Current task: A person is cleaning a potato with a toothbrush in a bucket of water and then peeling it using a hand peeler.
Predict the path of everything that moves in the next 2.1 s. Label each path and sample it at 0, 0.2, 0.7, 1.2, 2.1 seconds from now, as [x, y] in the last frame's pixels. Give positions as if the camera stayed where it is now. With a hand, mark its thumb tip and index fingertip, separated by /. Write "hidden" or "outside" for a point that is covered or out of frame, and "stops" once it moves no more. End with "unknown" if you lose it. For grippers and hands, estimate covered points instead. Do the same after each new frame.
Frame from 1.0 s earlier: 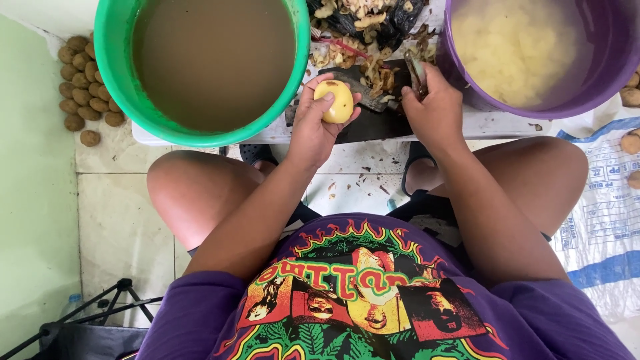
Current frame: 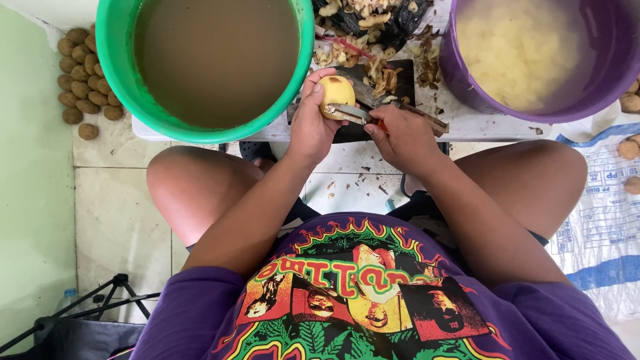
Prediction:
peeled yellow potato: [336, 96] [337, 97] [337, 107] [336, 104] [343, 115]
metal hand peeler with wooden handle: [385, 117] [385, 118] [395, 85] [381, 104] [385, 116]
left hand: [319, 87]/[331, 72] [319, 88]/[332, 74] [322, 95]/[336, 83] [324, 91]/[337, 80] [325, 87]/[347, 100]
right hand: [367, 125]/[373, 114] [367, 124]/[373, 114] [397, 93]/[399, 83] [379, 113]/[379, 94] [364, 126]/[361, 106]

